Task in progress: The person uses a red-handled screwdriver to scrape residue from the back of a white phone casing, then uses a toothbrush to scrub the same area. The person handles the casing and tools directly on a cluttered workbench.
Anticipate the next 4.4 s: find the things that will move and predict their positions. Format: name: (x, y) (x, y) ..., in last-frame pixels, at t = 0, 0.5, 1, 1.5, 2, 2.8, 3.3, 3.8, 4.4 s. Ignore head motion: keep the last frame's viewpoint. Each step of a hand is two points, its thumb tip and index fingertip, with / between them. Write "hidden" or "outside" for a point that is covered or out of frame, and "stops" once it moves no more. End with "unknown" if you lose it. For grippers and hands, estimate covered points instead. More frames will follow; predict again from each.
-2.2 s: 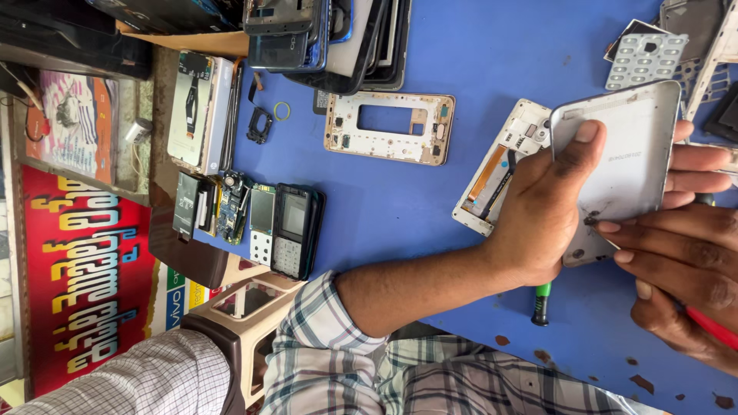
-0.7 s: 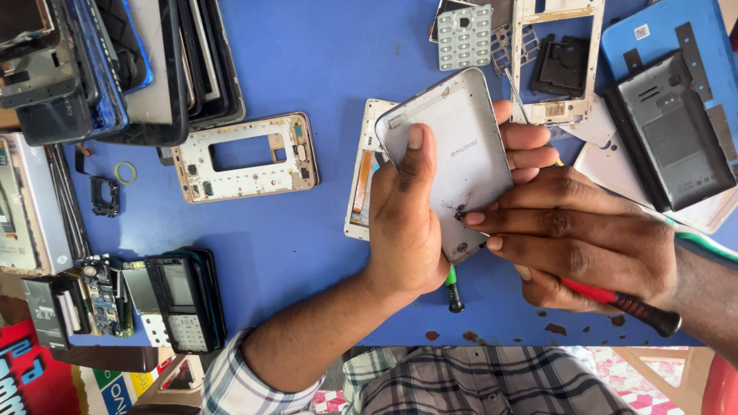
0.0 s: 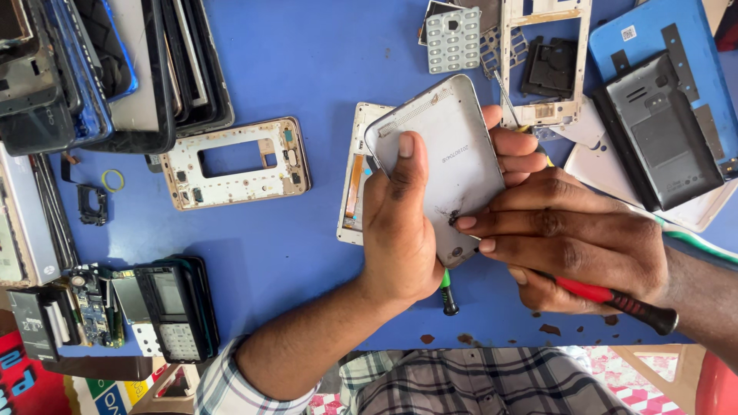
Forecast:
right hand: (489, 237)/(477, 231) (517, 242)/(513, 234) (505, 247)/(506, 239) (519, 249)/(509, 241) (537, 243)/(520, 242) (512, 233)/(500, 228) (509, 236)/(497, 233) (510, 240)/(495, 232) (514, 237)/(508, 230)

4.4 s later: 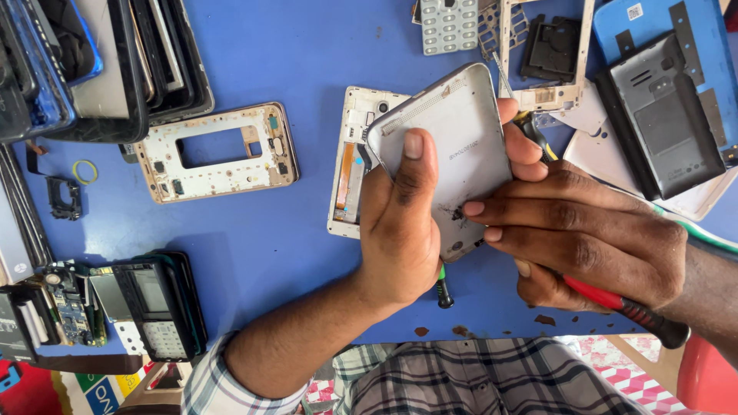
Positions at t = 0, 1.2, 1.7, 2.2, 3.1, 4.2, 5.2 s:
white phone back casing: (446, 159) (442, 162) (450, 165) (454, 164) (454, 164) (454, 164) (502, 130)
red-handled screwdriver: (572, 282) (598, 287) outside outside outside (584, 240) (706, 183)
left hand: (406, 133)/(497, 119) (403, 134)/(492, 122) (469, 140)/(450, 120) (561, 234)/(547, 172) (499, 248)/(462, 244) (438, 136)/(411, 120) (452, 146)/(434, 133)
right hand: (516, 233)/(512, 226) (532, 242)/(511, 236) (661, 211)/(641, 187) (656, 217)/(635, 189) (708, 149)/(649, 156) (526, 223)/(529, 205) (585, 194)/(640, 169)

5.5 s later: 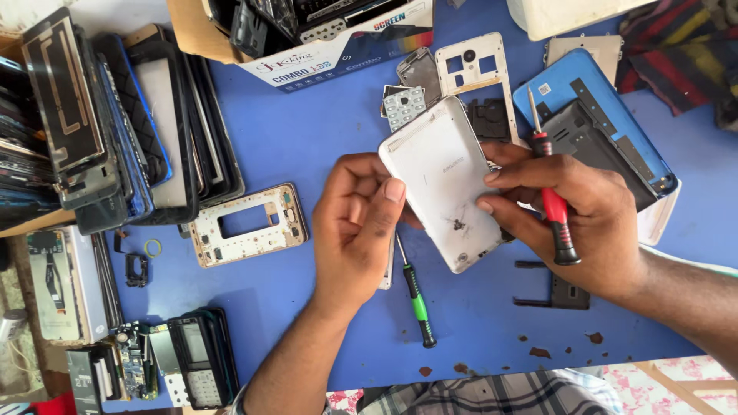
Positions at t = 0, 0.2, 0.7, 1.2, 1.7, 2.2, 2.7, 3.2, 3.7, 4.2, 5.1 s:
white phone back casing: (444, 183) (428, 191) (383, 179) (387, 185) (382, 184) (386, 190) stops
red-handled screwdriver: (550, 184) (542, 194) (513, 288) (477, 285) (483, 288) stops
left hand: (396, 187)/(398, 169) (409, 206)/(435, 167) (340, 180)/(406, 142) (317, 194)/(424, 158) (309, 196)/(423, 158) (314, 201)/(428, 161) (316, 203)/(443, 152) (318, 196)/(447, 159) (318, 193)/(443, 158) (320, 197)/(445, 161) (317, 195)/(439, 164)
right hand: (483, 205)/(502, 172) (479, 223)/(488, 190) (481, 304)/(464, 253) (450, 279)/(445, 256) (453, 280)/(440, 257) (451, 280)/(439, 262) (452, 277)/(437, 258) (452, 270)/(443, 254) (463, 266)/(446, 253) (459, 277)/(445, 255) (460, 270)/(442, 254)

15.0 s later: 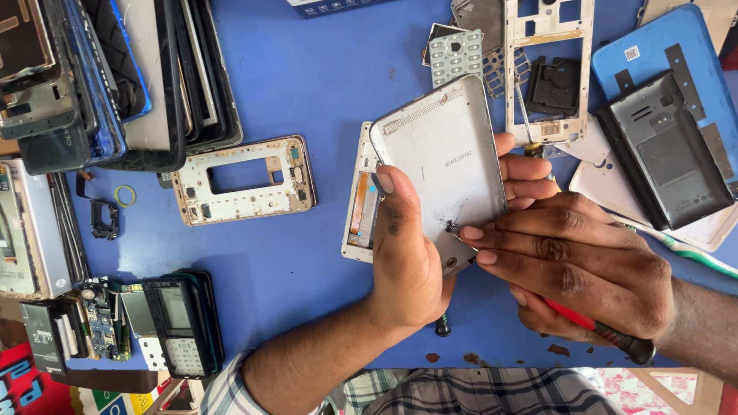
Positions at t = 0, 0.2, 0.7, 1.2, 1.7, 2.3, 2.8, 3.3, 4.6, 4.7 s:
red-handled screwdriver: (551, 297) (549, 296) (554, 292) (556, 293) (554, 290) (554, 285) (564, 276) (565, 279) (581, 279) (588, 279)
right hand: (506, 266)/(490, 246) (506, 268)/(493, 247) (512, 257)/(493, 240) (511, 269)/(493, 247) (509, 255)/(496, 241) (518, 258)/(512, 238) (521, 246)/(499, 234) (521, 248)/(499, 234) (534, 247)/(518, 231) (541, 247)/(527, 229)

